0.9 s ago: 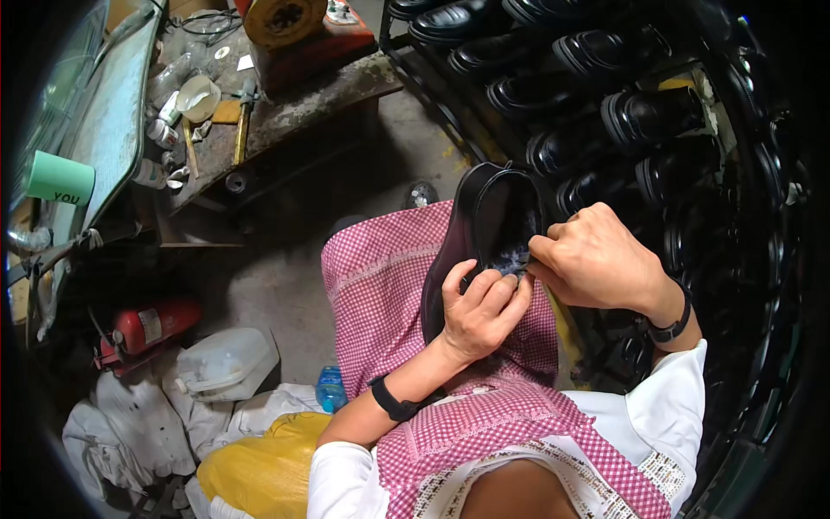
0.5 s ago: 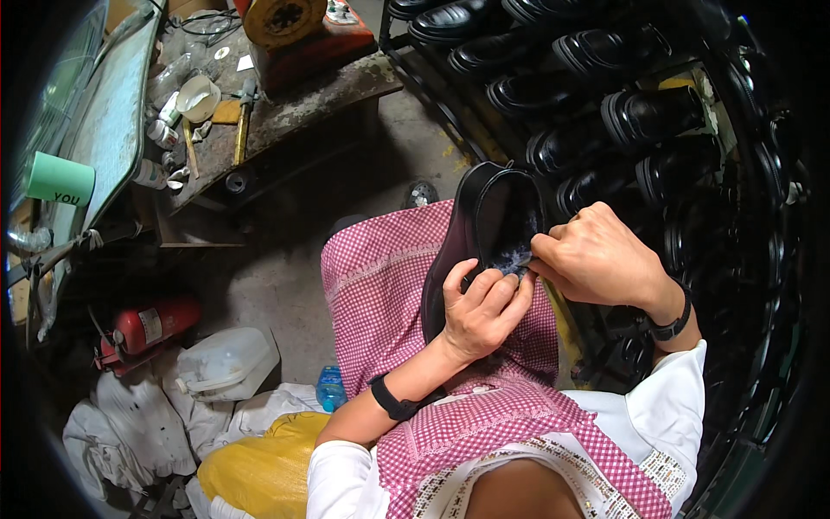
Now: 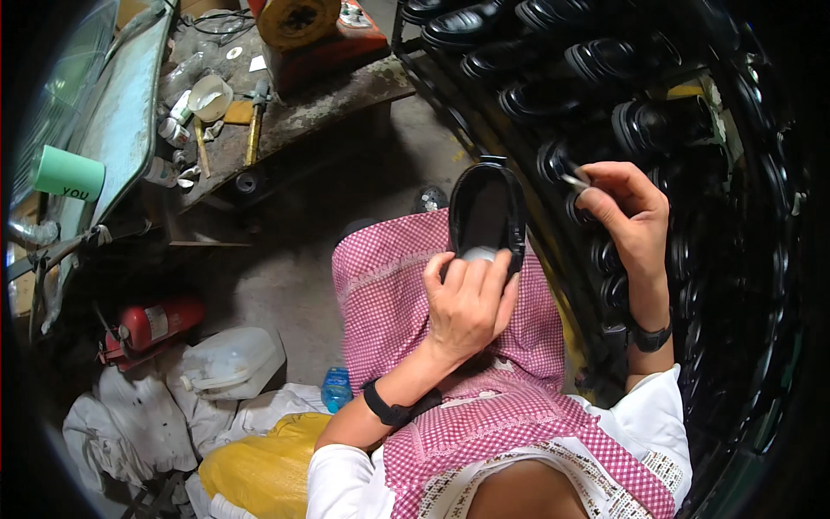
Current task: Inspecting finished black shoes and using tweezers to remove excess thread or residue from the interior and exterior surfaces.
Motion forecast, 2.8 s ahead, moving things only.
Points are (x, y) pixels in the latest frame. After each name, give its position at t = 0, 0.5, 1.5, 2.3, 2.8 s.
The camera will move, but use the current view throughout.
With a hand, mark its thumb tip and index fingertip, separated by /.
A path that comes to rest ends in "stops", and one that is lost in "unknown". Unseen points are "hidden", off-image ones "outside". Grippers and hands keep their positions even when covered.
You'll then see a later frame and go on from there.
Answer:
black leather ankle boot: (486, 234) (340, 280) (285, 259) (396, 255) (466, 197)
pink-handled trimming tool: (576, 178) (435, 130) (285, 108) (285, 108) hidden
left hand: (507, 274)/(505, 257) (287, 287)/(296, 292) (233, 294)/(240, 285) (328, 313)/(333, 290) (342, 306)/(352, 290)
right hand: (584, 195)/(585, 169) (442, 141)/(430, 120) (394, 295)/(383, 198) (505, 309)/(536, 286) (550, 281)/(537, 252)

